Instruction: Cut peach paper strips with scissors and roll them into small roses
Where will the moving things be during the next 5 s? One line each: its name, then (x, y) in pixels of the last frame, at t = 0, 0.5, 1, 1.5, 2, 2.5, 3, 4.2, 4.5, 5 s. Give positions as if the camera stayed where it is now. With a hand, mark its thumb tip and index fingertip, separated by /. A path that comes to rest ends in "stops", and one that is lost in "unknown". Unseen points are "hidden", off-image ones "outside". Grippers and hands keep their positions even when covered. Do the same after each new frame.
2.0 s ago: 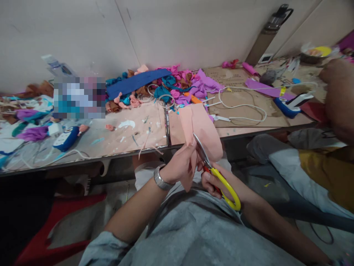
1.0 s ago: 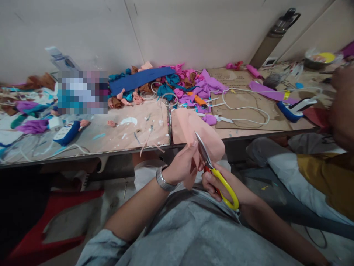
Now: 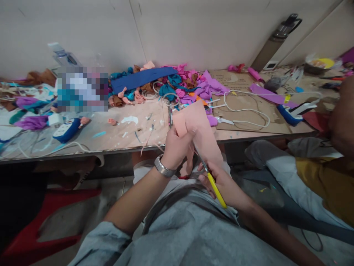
scissors with yellow and red handles: (209, 174) (212, 168) (213, 173) (214, 173) (222, 164) (242, 154) (237, 156) (214, 175) (223, 166) (226, 159)
peach crepe paper sheet: (198, 132) (195, 174) (194, 158) (199, 161) (189, 165) (206, 167) (200, 150) (180, 152) (197, 161) (201, 157)
left hand: (197, 128)/(192, 125) (187, 153)/(191, 149) (194, 176)/(191, 176) (199, 172)/(199, 179) (183, 150)/(180, 161) (195, 167)/(195, 162) (201, 178)/(208, 164) (176, 147)/(180, 147) (200, 170)/(198, 177) (197, 163)/(191, 145)
right hand: (197, 176)/(199, 172) (202, 171)/(204, 168) (204, 179)/(206, 174) (202, 172)/(209, 166) (205, 170)/(214, 161) (219, 160)/(234, 150) (214, 156)/(232, 150) (198, 175)/(207, 168) (202, 168)/(217, 160) (204, 162)/(218, 154)

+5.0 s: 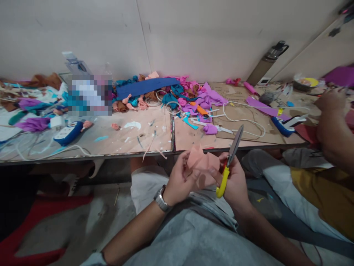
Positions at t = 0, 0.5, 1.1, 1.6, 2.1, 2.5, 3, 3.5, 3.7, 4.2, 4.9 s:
scissors with yellow and red handles: (227, 166) (230, 161) (230, 160) (240, 157) (214, 189) (212, 189) (211, 184) (211, 183) (211, 182) stops
peach crepe paper sheet: (204, 164) (205, 169) (201, 167) (196, 159) (188, 146) (193, 149) (200, 153) (202, 152) (203, 151) (202, 150) (203, 148)
left hand: (199, 169)/(193, 151) (196, 172)/(200, 152) (196, 159)/(197, 165) (187, 150)/(190, 158) (177, 143)/(194, 143) (183, 145)/(192, 159) (193, 149)/(195, 165) (195, 148)/(202, 163) (195, 147)/(204, 164) (195, 145)/(210, 151) (197, 148)/(205, 151)
right hand: (207, 169)/(220, 161) (211, 166)/(223, 157) (211, 164)/(223, 155) (223, 157)/(233, 152) (216, 197)/(202, 193) (212, 198)/(199, 193) (209, 191)/(199, 188) (205, 186)/(200, 188) (203, 185)/(200, 187) stops

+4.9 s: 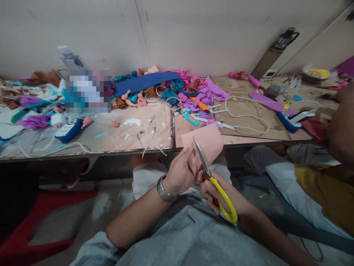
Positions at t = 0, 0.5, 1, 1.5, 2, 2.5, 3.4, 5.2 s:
scissors with yellow and red handles: (210, 177) (211, 177) (211, 179) (210, 180) (212, 178) (211, 176) (211, 161) (188, 100)
peach crepe paper sheet: (203, 146) (204, 146) (205, 147) (204, 148) (204, 149) (209, 155) (201, 140) (170, 89)
right hand: (204, 181)/(201, 184) (203, 182)/(201, 183) (204, 185)/(201, 184) (205, 185)/(201, 186) (205, 182)/(201, 182) (203, 178)/(202, 181) (202, 164)/(200, 169) (188, 108)/(185, 102)

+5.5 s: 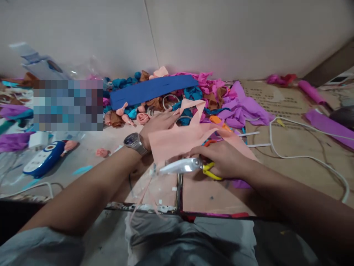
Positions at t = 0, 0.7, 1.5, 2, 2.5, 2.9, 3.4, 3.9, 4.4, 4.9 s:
scissors with yellow and red handles: (200, 165) (194, 172) (194, 170) (199, 170) stops
peach crepe paper sheet: (180, 140) (185, 143) (196, 134) (194, 132) (193, 133) (196, 134) (196, 134) (202, 139) (206, 136) (200, 139)
long peach paper strip: (235, 142) (234, 144) (233, 147) (234, 145) (233, 144) (236, 145) (238, 147) (241, 148) (244, 150) (246, 151)
right hand: (202, 166)/(190, 155) (204, 173)/(187, 163) (200, 166)/(199, 166) (201, 162)/(203, 164) (194, 174)/(199, 162) (201, 164)/(207, 170) (202, 166)/(203, 170) (213, 161)/(216, 163) (225, 136)/(226, 138) (199, 160)/(198, 159)

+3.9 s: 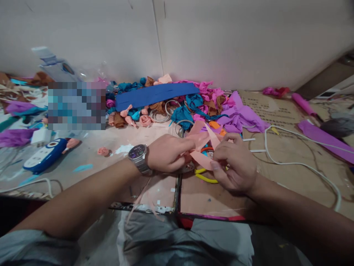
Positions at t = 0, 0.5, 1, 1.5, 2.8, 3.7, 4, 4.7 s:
peach crepe paper sheet: (201, 142) (206, 140) (200, 142) (202, 140) (196, 137) (239, 206) (243, 83) (212, 107)
long peach paper strip: (238, 151) (241, 152) (244, 154) hidden (251, 152) (209, 140) (210, 142) (194, 140)
left hand: (187, 157)/(190, 155) (195, 158)/(182, 167) (195, 149)/(198, 149) (194, 157)/(195, 157) (198, 148)/(186, 139) (188, 144)/(183, 141) (187, 142)/(183, 141) (170, 128)/(176, 127)
right hand: (212, 162)/(214, 164) (223, 139)/(224, 141) (198, 162)/(197, 161) (208, 144)/(202, 135) (198, 159)/(194, 156) (214, 179)/(211, 176) (222, 126)/(230, 109) (199, 166)/(195, 157)

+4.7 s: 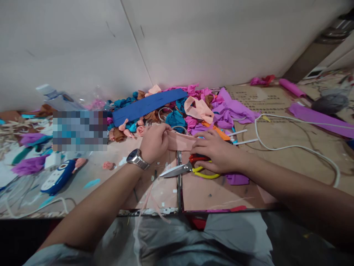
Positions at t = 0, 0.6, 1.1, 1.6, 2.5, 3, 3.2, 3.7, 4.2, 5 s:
scissors with yellow and red handles: (192, 168) (192, 167) (186, 162) (223, 110) (206, 121) (201, 126) (200, 126) (199, 127) (200, 127) (203, 125)
long peach paper strip: (185, 142) (187, 145) (190, 139) (188, 139) (179, 139) (172, 139) (172, 139) (172, 139) (174, 139) (189, 141)
left hand: (165, 134)/(171, 132) (172, 140)/(174, 138) (176, 136)/(175, 140) (161, 129)/(162, 125) (160, 128)/(158, 124) (132, 118)/(130, 122) (131, 118)/(129, 122) (135, 119)/(131, 124) (154, 124)/(149, 129) (168, 138)/(166, 140)
right hand: (197, 165)/(192, 157) (199, 170)/(190, 161) (198, 166)/(189, 161) (217, 130)/(224, 101) (205, 133)/(206, 113) (203, 138)/(201, 121) (204, 139)/(200, 122) (202, 140)/(200, 123) (202, 139)/(200, 123) (205, 135)/(204, 118)

